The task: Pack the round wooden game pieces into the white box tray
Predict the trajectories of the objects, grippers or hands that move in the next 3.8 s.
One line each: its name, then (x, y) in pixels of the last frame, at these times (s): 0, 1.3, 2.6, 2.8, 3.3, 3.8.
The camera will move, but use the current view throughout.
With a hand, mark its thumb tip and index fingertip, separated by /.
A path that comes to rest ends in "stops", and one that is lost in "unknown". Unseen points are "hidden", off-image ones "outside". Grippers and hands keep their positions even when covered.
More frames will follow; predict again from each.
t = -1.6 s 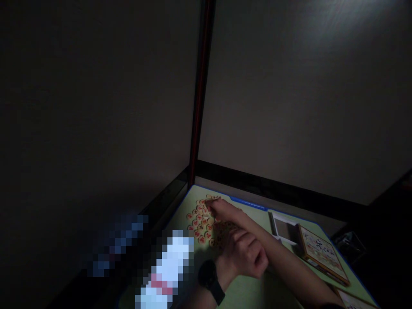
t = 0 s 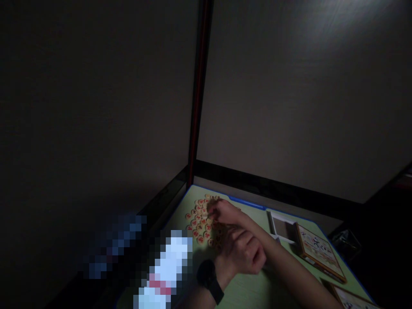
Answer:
right hand: (213, 217)/(211, 219) (220, 215)/(219, 222) unknown

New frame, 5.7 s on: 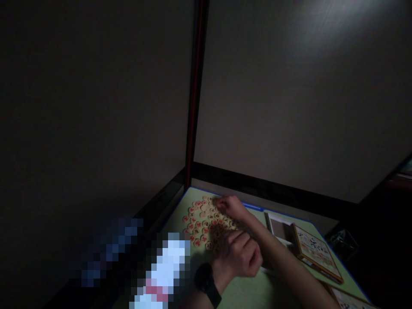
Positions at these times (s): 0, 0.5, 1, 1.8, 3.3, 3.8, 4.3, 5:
left hand: (254, 247)/(253, 255) (254, 246)/(252, 250) (254, 245)/(252, 251) (254, 245)/(252, 251) (254, 244)/(252, 251) (216, 200)/(217, 204) (189, 210)/(192, 213) (193, 204)/(197, 204)
right hand: (223, 207)/(219, 210) (204, 225)/(200, 225) (208, 215)/(208, 220) (208, 215)/(202, 217) (207, 211)/(203, 216) (196, 210)/(191, 210) (203, 211)/(194, 213) (206, 202)/(203, 204)

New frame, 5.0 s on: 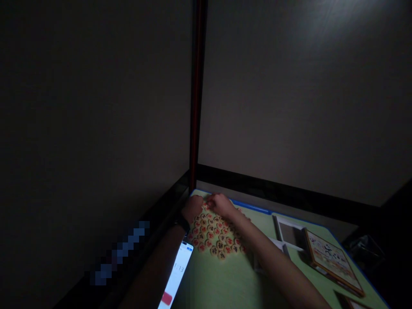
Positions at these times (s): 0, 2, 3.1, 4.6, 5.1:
left hand: (199, 206)/(202, 206) (225, 221)/(225, 219) (250, 248)/(252, 247) stops

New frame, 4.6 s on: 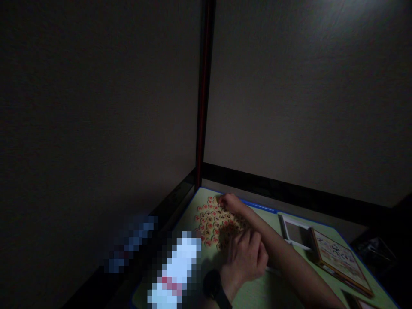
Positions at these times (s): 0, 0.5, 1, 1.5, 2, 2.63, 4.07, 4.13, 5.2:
left hand: (257, 246)/(260, 245) (257, 247)/(260, 246) (257, 245)/(260, 245) (257, 246)/(261, 245) (258, 246)/(260, 245) (258, 246)/(261, 246) (265, 271)/(264, 266) (260, 268)/(259, 260) (265, 278)/(273, 273)
right hand: (225, 205)/(218, 205) (228, 201)/(224, 204) (219, 204)/(215, 204) (216, 204)/(211, 203) (221, 203)/(214, 205) (219, 199)/(214, 200) unknown

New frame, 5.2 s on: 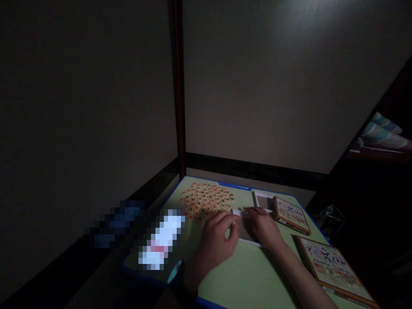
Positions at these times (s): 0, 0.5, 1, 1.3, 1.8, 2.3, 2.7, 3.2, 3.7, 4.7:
round wooden game piece: hidden hidden hidden hidden hidden hidden hidden (220, 182) (243, 211) (240, 219)
right hand: (255, 220)/(244, 210) (250, 221)/(240, 214) (250, 222)/(239, 215) (250, 222)/(238, 215) (253, 223)/(241, 215) (258, 219)/(247, 213) (259, 220)/(247, 212) (258, 217)/(247, 209) (246, 211)/(242, 208) (238, 220)/(238, 221)

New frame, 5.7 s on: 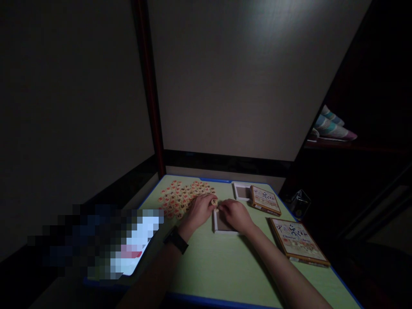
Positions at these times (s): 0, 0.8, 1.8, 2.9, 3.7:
left hand: (213, 206)/(218, 201) (211, 206)/(216, 206) (191, 194)/(194, 192) (214, 210)/(217, 211) (214, 214)/(217, 212)
right hand: (222, 207)/(219, 209) (222, 207)/(219, 209) (233, 203)/(227, 199) (222, 214)/(220, 213) (227, 209)/(225, 207)

